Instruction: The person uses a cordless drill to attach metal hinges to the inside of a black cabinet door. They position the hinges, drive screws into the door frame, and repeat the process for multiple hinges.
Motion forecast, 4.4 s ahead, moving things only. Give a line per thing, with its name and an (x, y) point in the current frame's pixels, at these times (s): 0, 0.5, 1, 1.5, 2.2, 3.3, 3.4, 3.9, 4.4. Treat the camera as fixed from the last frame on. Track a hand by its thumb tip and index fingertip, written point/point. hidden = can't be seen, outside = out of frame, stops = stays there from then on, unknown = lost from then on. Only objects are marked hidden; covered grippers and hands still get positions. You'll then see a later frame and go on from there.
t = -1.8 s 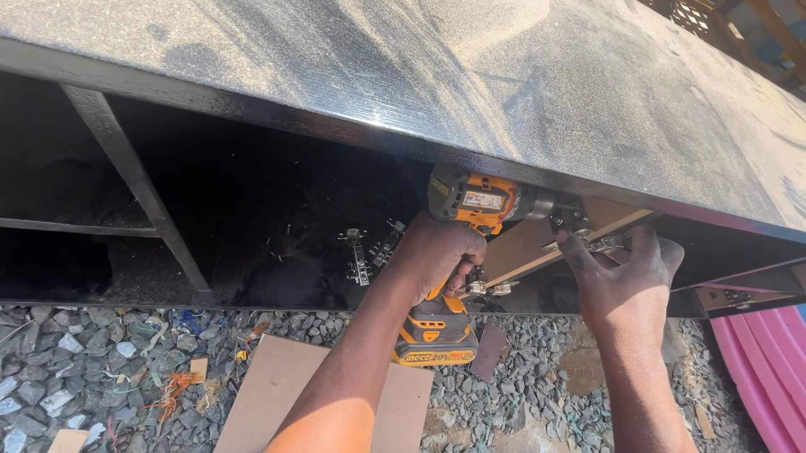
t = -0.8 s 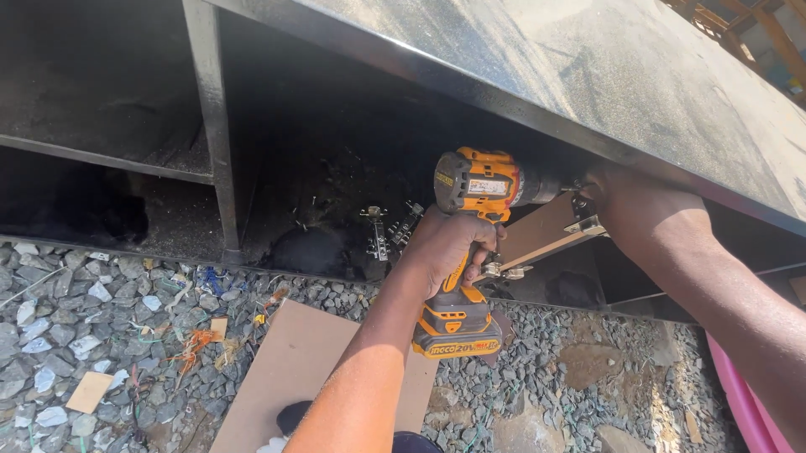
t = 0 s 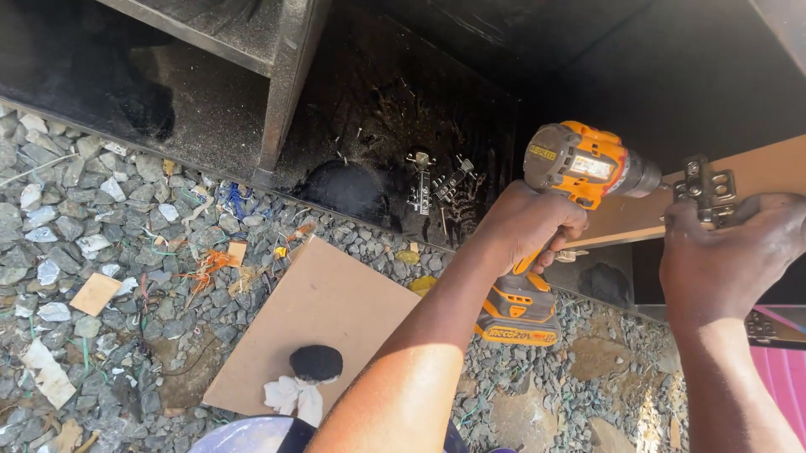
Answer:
orange cordless drill: (560, 220) (561, 220) (560, 214) (557, 213) (560, 203) (557, 195) (554, 196) (536, 196) (530, 190)
left hand: (575, 230)/(561, 238) (572, 237)/(559, 235) (567, 234)/(554, 230) (565, 231)/(545, 228) (562, 225)/(548, 222) (554, 219)/(543, 212) (552, 220)/(538, 212) (550, 209)/(535, 211) (547, 197)/(536, 206)
right hand: (692, 213)/(744, 224) (698, 218)/(746, 233) (693, 210)/(739, 231) (698, 226)/(735, 228) (701, 221)/(733, 247) (726, 175)/(691, 168) (726, 186)/(681, 169) (681, 185)/(695, 207) (689, 174)/(680, 177)

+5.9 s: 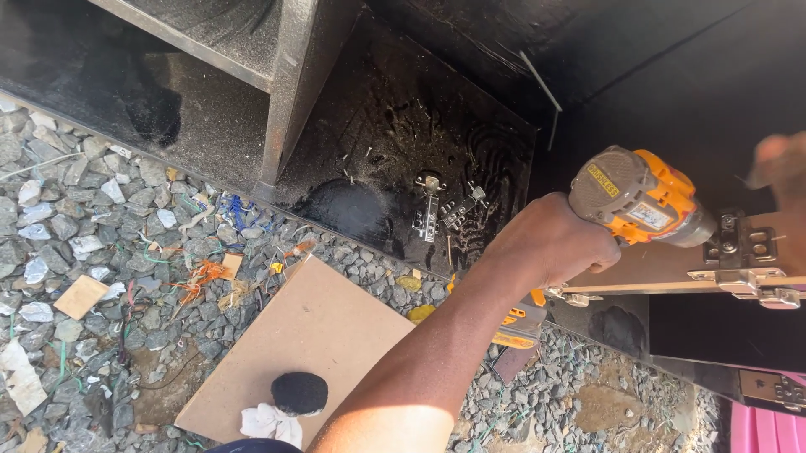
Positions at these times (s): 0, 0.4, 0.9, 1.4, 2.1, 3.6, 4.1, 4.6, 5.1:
orange cordless drill: (592, 239) (588, 242) (594, 253) (556, 248) (398, 230) (391, 199) stops
silver metal cabinet hinge: hidden hidden hidden hidden (475, 219) (484, 296) (426, 290) (386, 304) (365, 287)
left hand: (587, 271)/(571, 244) (584, 270)/(569, 243) (591, 282)/(578, 264) (567, 268)/(556, 263) (427, 238)/(424, 234) (382, 161)/(382, 170) (460, 271)/(418, 276) (391, 305)/(394, 285) (380, 291)/(335, 280)
right hand: (764, 151)/(755, 176) (711, 249)/(712, 209) (706, 276)/(745, 261) (672, 266)/(720, 243) (539, 194)/(488, 210) (480, 308)/(491, 301) (426, 336)/(436, 315) (461, 260)/(464, 258) (377, 315)/(363, 344)

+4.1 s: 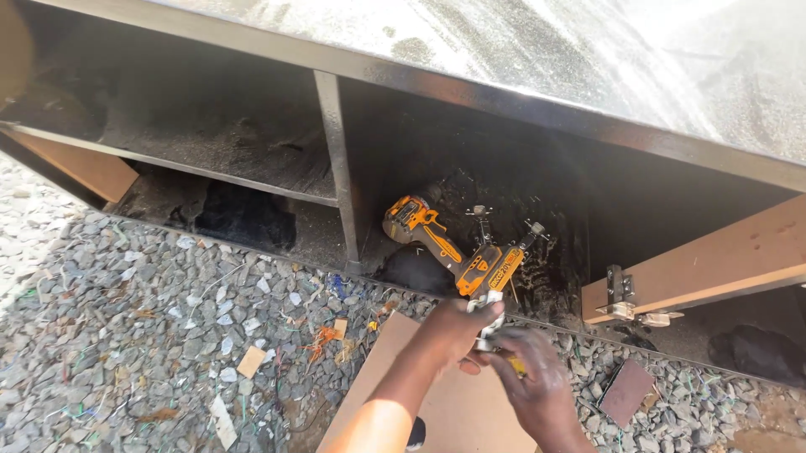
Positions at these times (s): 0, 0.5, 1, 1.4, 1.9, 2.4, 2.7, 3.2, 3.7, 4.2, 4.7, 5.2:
silver metal cabinet hinge: (486, 320) (446, 334) (429, 323) (427, 342) (436, 330) (441, 337) (448, 335) (451, 326) (454, 334) (456, 340) (458, 341) (468, 345)
thin wooden stick: (514, 291) hidden hidden hidden hidden hidden hidden hidden (479, 351) (479, 355) (480, 355) (494, 361)
left hand: (500, 297)/(476, 309) (439, 329)/(449, 317) (433, 320)/(405, 319) (418, 305)/(397, 347) (412, 292)/(413, 338) (415, 295)/(408, 345) (401, 293)/(415, 328) (444, 331)/(439, 316) (441, 321)/(464, 334) (446, 328)/(466, 348) (448, 330)/(472, 346) (453, 331)/(477, 337)
right hand: (489, 359)/(497, 340) (523, 290)/(528, 288) (437, 341)/(433, 368) (435, 360)/(441, 355) (459, 352)/(463, 330) (446, 358)/(468, 372) (461, 354)/(461, 361) (522, 318)/(500, 309) (477, 352)/(475, 343) (477, 355)/(474, 354) (478, 353)/(476, 358) (489, 360)/(488, 353)

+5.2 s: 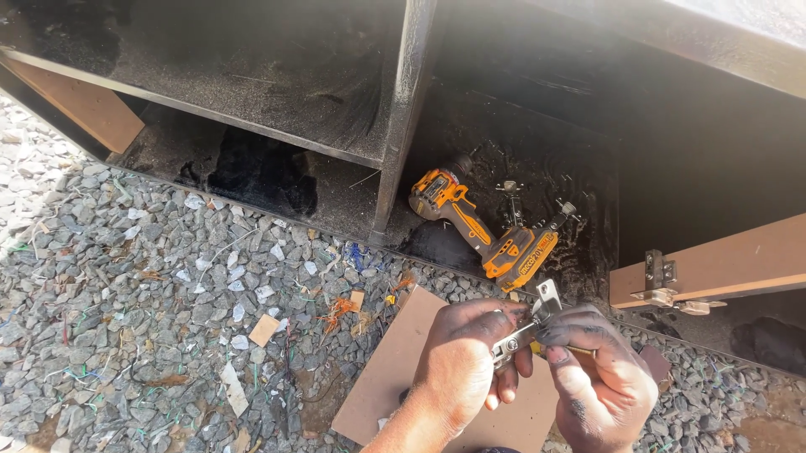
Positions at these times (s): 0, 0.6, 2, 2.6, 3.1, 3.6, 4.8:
orange cordless drill: (476, 226) (476, 226) (476, 226) (476, 226) (476, 226) (478, 227) (574, 303)
silver metal cabinet hinge: (525, 328) (523, 328) (523, 323) (532, 311) (594, 228) (608, 222) (608, 222)
left hand: (508, 313)/(531, 320) (513, 314)/(535, 329) (506, 315)/(527, 322) (495, 279)/(515, 314) (497, 269)/(490, 274) (488, 225)/(460, 224) (609, 292)/(586, 293)
right hand: (553, 346)/(550, 338) (556, 343)/(547, 342) (612, 345)/(581, 342) (538, 331)/(545, 321) (596, 236)/(605, 245) (556, 265)/(569, 256) (648, 303)/(708, 313)

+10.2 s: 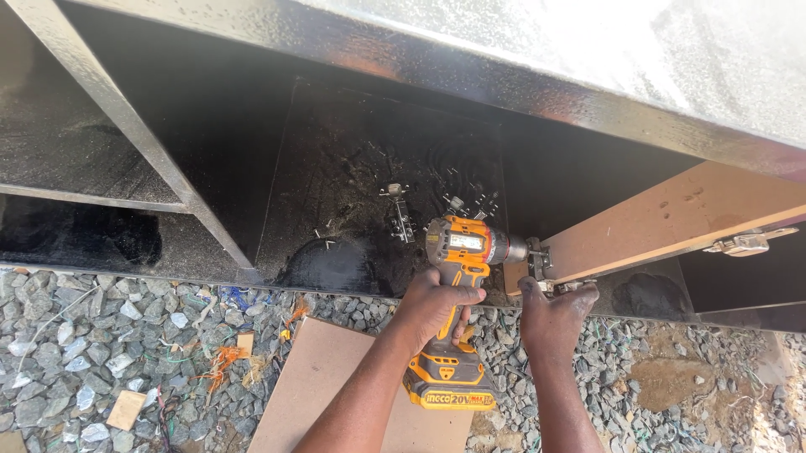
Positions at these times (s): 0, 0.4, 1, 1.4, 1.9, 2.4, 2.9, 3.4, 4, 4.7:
orange cordless drill: (455, 305) (457, 310) (454, 311) (457, 314) (435, 320) (438, 325) (438, 322) (431, 327) (431, 322) (426, 314)
left hand: (488, 296)/(472, 294) (485, 304)/(479, 297) (484, 303)/(472, 295) (484, 302)/(469, 294) (458, 309)/(447, 301) (454, 307)/(445, 308) (457, 308)/(449, 318) (447, 316)/(437, 332) (445, 315)/(436, 328) (436, 316)/(433, 326)
right hand: (529, 287)/(590, 288) (529, 288)/(584, 285) (530, 289)/(590, 288) (564, 259)/(555, 255) (543, 248)/(546, 239) (512, 234)/(555, 265) (519, 283)/(529, 291) (529, 288)/(530, 292) (553, 320)/(537, 296) (535, 293)/(530, 291)

